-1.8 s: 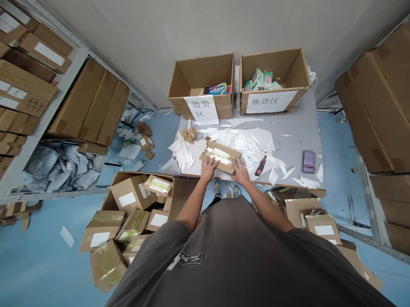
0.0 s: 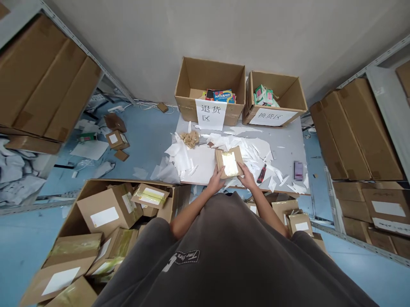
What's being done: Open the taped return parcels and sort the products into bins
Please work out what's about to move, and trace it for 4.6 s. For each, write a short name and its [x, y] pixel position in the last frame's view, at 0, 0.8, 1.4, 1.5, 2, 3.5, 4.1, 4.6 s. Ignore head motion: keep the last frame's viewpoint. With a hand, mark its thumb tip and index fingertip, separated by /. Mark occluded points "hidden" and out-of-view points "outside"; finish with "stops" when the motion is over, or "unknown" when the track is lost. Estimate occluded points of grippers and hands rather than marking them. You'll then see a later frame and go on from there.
red and black utility knife: [262, 174] [262, 174] [262, 174] [262, 174] [262, 174] [261, 171] [227, 157] [227, 160]
left hand: [227, 180]/[223, 165] [219, 180]/[218, 164] [219, 158]/[215, 148] [220, 160]/[217, 150] [226, 177]/[222, 163] [229, 176]/[217, 157] [227, 174]/[217, 156] [227, 172]/[217, 155]
right hand: [239, 177]/[238, 162] [232, 178]/[230, 163] [232, 151]/[232, 144] [233, 154]/[233, 147] [241, 173]/[241, 161] [260, 172]/[262, 171] [226, 159]/[226, 155] [225, 160]/[226, 158]

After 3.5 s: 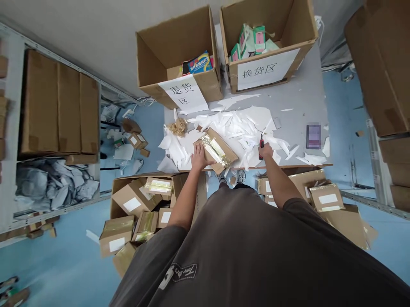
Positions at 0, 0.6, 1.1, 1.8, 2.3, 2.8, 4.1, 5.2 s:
red and black utility knife: [261, 147] [207, 142] [205, 145] [210, 152] [216, 162] [224, 173] [236, 143] [239, 160]
left hand: [217, 161]/[202, 143] [214, 160]/[201, 142] [213, 157]/[201, 140] [213, 160]/[203, 141] [213, 160]/[203, 141] [214, 159]/[203, 141] [229, 173]/[229, 155] [224, 172]/[227, 156]
right hand: [259, 148]/[263, 147] [209, 143]/[210, 138] [208, 145]/[212, 141] [215, 158]/[219, 151] [222, 166]/[225, 161] [231, 178]/[232, 174] [229, 151]/[237, 142] [238, 159]/[239, 157]

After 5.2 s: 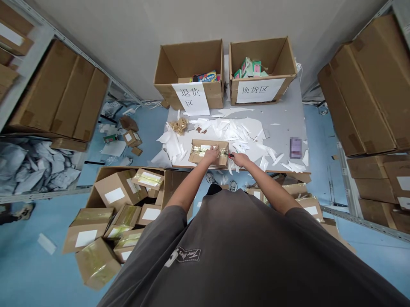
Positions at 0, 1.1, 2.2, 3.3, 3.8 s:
red and black utility knife: [231, 156] [238, 163] [229, 154] [252, 150] [233, 152]
left hand: [217, 168]/[221, 154] [216, 157]/[218, 141] [217, 153]/[217, 143] [219, 153]/[219, 145] [204, 156]/[199, 144]
right hand: [231, 157]/[231, 157] [234, 161]/[234, 162] [228, 157]/[230, 155] [249, 152]/[251, 150] [224, 155]/[231, 153]

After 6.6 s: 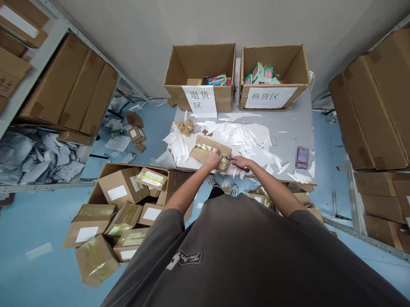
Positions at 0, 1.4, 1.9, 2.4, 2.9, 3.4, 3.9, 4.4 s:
red and black utility knife: [240, 165] [236, 172] [239, 171] [238, 168] [231, 156] [235, 152] [252, 162] [254, 161]
left hand: [217, 168]/[223, 157] [217, 168]/[222, 157] [215, 157]/[216, 150] [216, 154]/[220, 144] [215, 155]/[220, 146] [215, 156]/[219, 147] [217, 154]/[218, 145] [211, 152]/[213, 140]
right hand: [226, 162]/[234, 164] [225, 168]/[231, 172] [231, 164]/[236, 168] [232, 163]/[234, 168] [232, 158]/[234, 155] [237, 155]/[238, 153] [255, 158]/[252, 161] [231, 161]/[237, 154]

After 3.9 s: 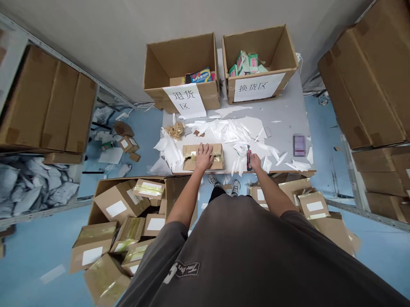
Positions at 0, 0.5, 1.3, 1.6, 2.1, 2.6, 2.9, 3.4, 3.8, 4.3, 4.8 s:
small taped cardboard parcel: [203, 158] [203, 157] [212, 157] stops
strip of yellowish packing tape: hidden hidden [211, 157] [211, 157] [209, 153] [211, 150] [218, 143] [253, 72] [258, 156] [282, 210] hidden
left hand: [212, 156]/[211, 146] [205, 154]/[205, 142] [209, 163]/[196, 152] [210, 167]/[201, 157] [208, 168]/[203, 161] unknown
right hand: [251, 153]/[248, 157] [227, 160]/[232, 152] unknown

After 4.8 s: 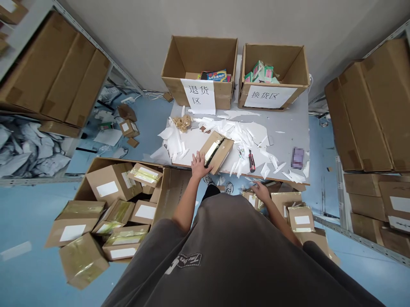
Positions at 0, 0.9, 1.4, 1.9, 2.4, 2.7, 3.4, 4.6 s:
small taped cardboard parcel: [215, 153] [223, 150] [221, 154] [209, 149] [207, 150] [207, 150] [208, 152] [211, 151]
red and black utility knife: [252, 161] [252, 161] [252, 161] [252, 161] [248, 155] [250, 157] [201, 138] hidden
right hand: [246, 182]/[247, 178] [215, 169]/[214, 159] [228, 163]/[233, 154] [214, 170]/[207, 161] [244, 157]/[246, 154] [247, 158]/[251, 159] [206, 141]/[207, 137] unknown

